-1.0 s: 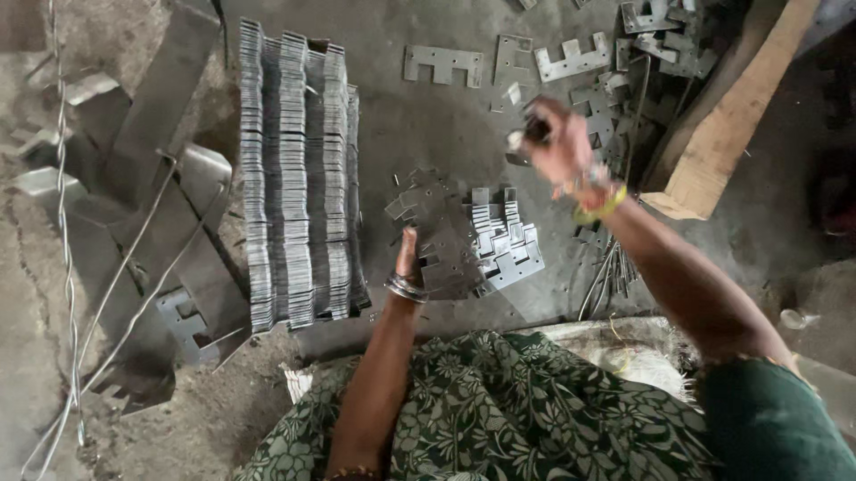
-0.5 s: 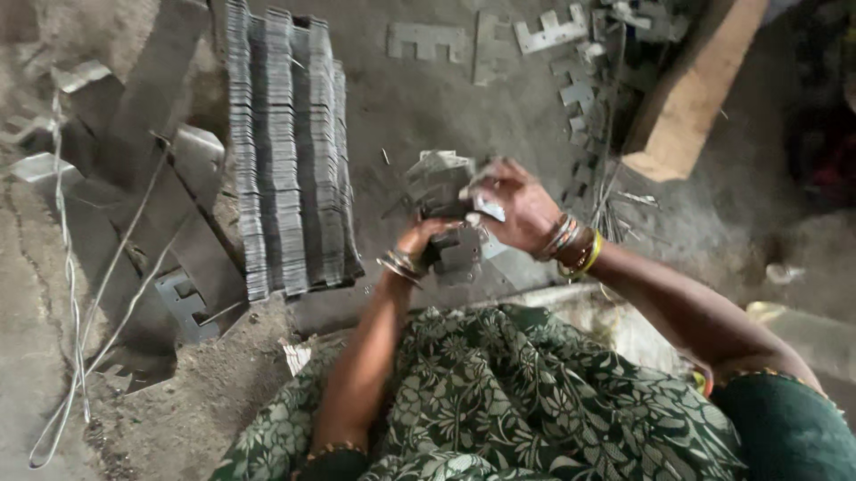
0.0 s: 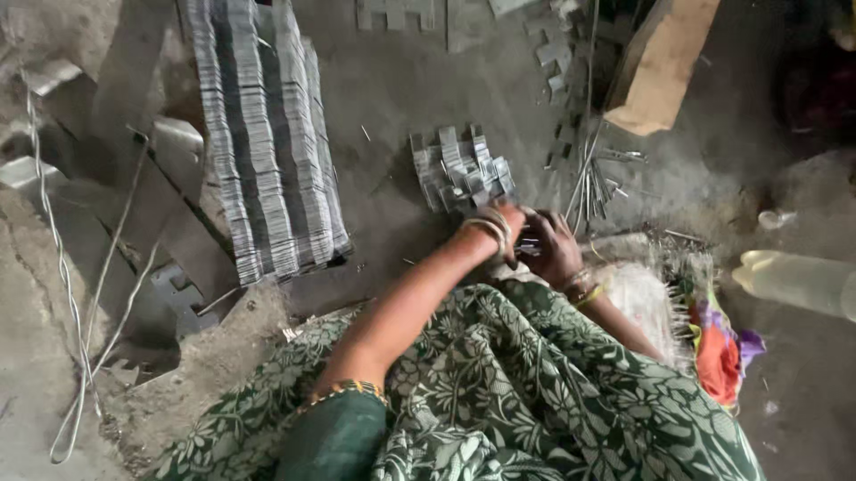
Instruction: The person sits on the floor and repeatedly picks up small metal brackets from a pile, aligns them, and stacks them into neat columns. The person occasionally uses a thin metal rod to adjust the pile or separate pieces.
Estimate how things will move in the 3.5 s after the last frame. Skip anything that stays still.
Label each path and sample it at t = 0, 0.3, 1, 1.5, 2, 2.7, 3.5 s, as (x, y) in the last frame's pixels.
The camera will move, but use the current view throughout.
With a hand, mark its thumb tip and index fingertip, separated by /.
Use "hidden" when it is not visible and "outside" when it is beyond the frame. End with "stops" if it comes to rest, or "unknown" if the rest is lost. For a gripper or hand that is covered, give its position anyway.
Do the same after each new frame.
bunch of E-shaped metal brackets: (523, 244) (490, 235) (457, 210) (467, 210) (469, 204) stops
small pile of shiny metal brackets: (461, 170) (477, 176) (466, 161) (479, 183) hidden hidden hidden
left hand: (514, 257)/(509, 224) (472, 140)/(456, 121) (475, 136)/(460, 126) (478, 220)/(455, 175) (431, 188)/(415, 170) (425, 173)/(430, 154) (426, 182)/(431, 164)
right hand: (514, 252)/(526, 209) (514, 248)/(519, 211) (492, 219)/(491, 189) (477, 223)/(498, 162) (489, 222)/(482, 158) (486, 239)/(502, 163) (472, 233)/(497, 160)

